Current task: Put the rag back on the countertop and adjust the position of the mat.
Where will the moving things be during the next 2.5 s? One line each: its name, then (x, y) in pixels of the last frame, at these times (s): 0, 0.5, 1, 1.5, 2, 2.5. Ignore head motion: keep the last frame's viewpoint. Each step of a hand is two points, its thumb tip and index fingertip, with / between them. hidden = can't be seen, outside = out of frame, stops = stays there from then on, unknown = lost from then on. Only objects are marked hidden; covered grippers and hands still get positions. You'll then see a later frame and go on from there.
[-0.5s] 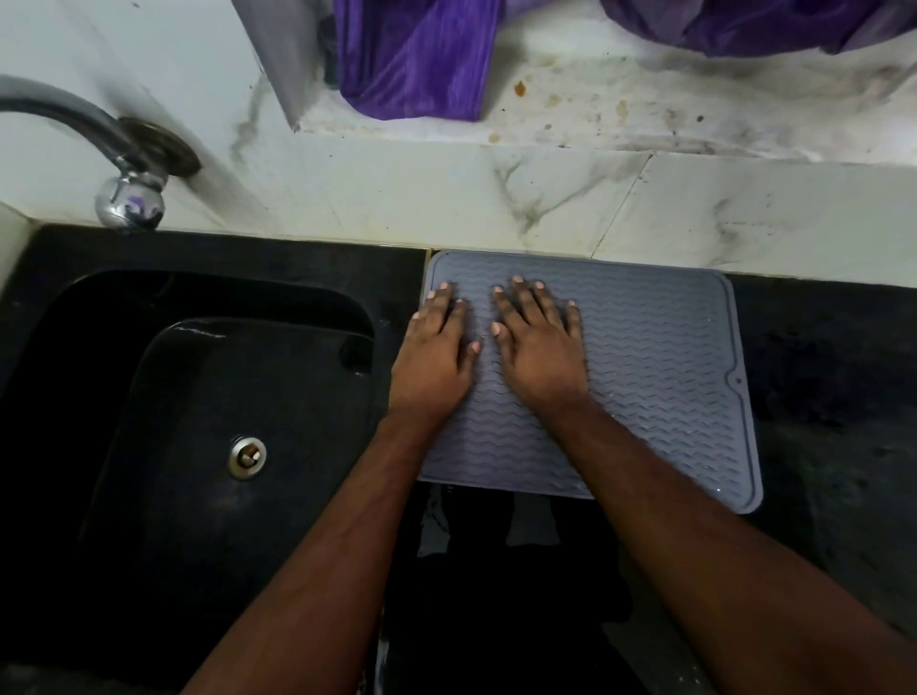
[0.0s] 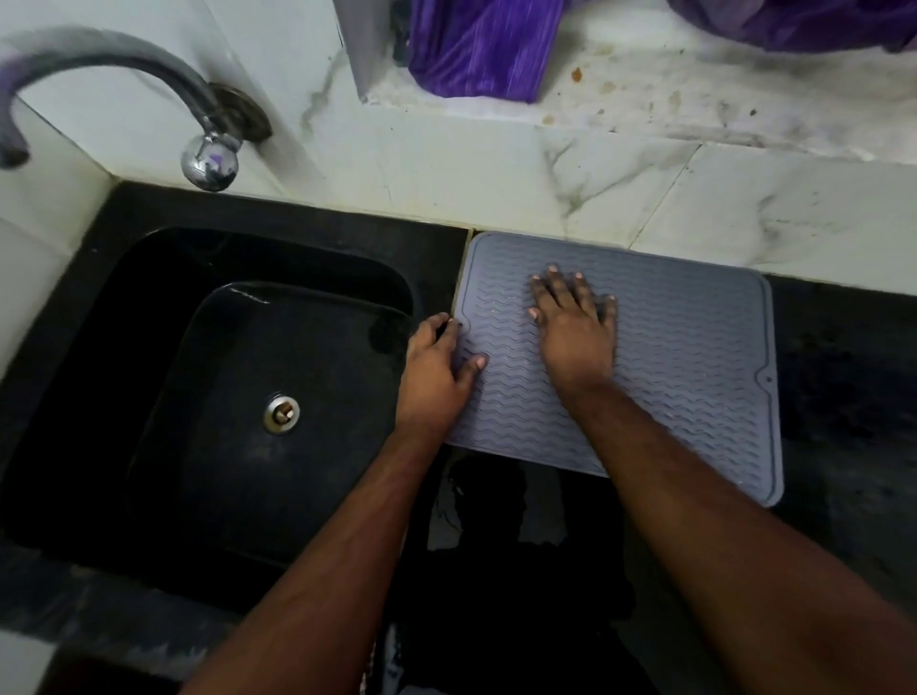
left hand: (480, 356)/(456, 320) (463, 352)/(457, 319) (458, 352)/(455, 321) (446, 402)/(435, 381) (445, 413)/(438, 390) (440, 412)/(436, 394)
right hand: (538, 311)/(539, 276) (540, 310)/(541, 278) (540, 306)/(539, 273) (482, 417)/(500, 369) stops

